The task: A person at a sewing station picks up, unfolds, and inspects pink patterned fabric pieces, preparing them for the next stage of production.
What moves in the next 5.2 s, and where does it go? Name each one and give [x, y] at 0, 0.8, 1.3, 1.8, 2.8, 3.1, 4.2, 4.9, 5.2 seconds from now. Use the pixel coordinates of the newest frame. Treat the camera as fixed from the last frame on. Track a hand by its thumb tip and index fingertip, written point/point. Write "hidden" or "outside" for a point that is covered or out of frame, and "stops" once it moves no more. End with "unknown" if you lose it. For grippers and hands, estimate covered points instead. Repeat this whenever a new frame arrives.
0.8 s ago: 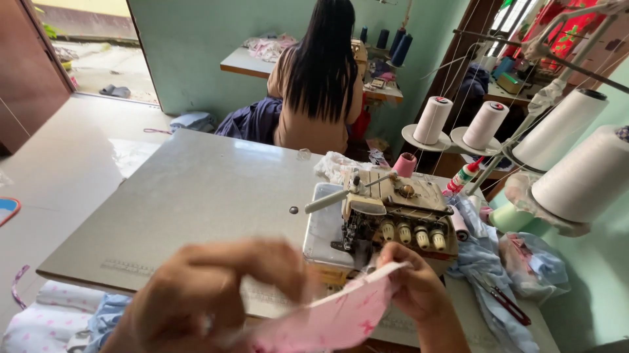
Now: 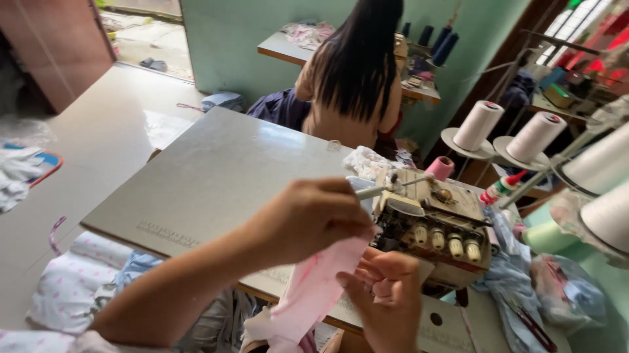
pink ribbed fabric piece with bow print: [314, 284] [316, 296] [355, 301] [347, 281] [342, 262] [340, 269] [336, 266] [343, 250] [342, 252]
left hand: [370, 227]/[372, 232] [338, 228]/[335, 223] [368, 250]/[369, 251] [368, 223]/[371, 212] [303, 340]/[293, 327] outside outside [331, 232]/[326, 206] [336, 242]/[327, 242]

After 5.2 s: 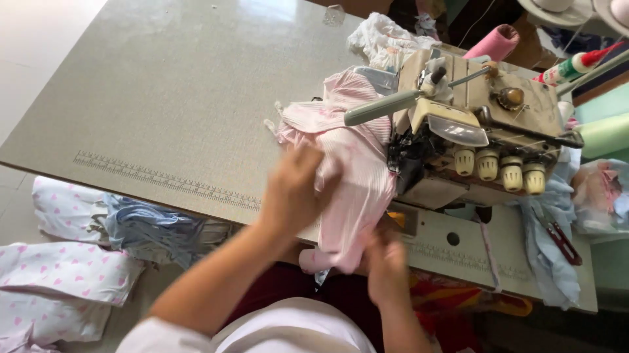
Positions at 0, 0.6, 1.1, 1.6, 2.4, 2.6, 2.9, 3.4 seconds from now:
pink ribbed fabric piece with bow print: [346, 172] [335, 274] [347, 307] [347, 286] [353, 196] [357, 176] [351, 146] [345, 108]
left hand: [339, 166]/[326, 167] outside outside [311, 345]/outside [316, 239]/[347, 221] [350, 205]/[356, 178] [374, 149]/[359, 131] [348, 72]/[329, 57]
right hand: [366, 230]/[387, 232] outside outside outside outside/[360, 339] [361, 329]/[386, 286] [372, 274]/[371, 250] [388, 202]/[393, 178]

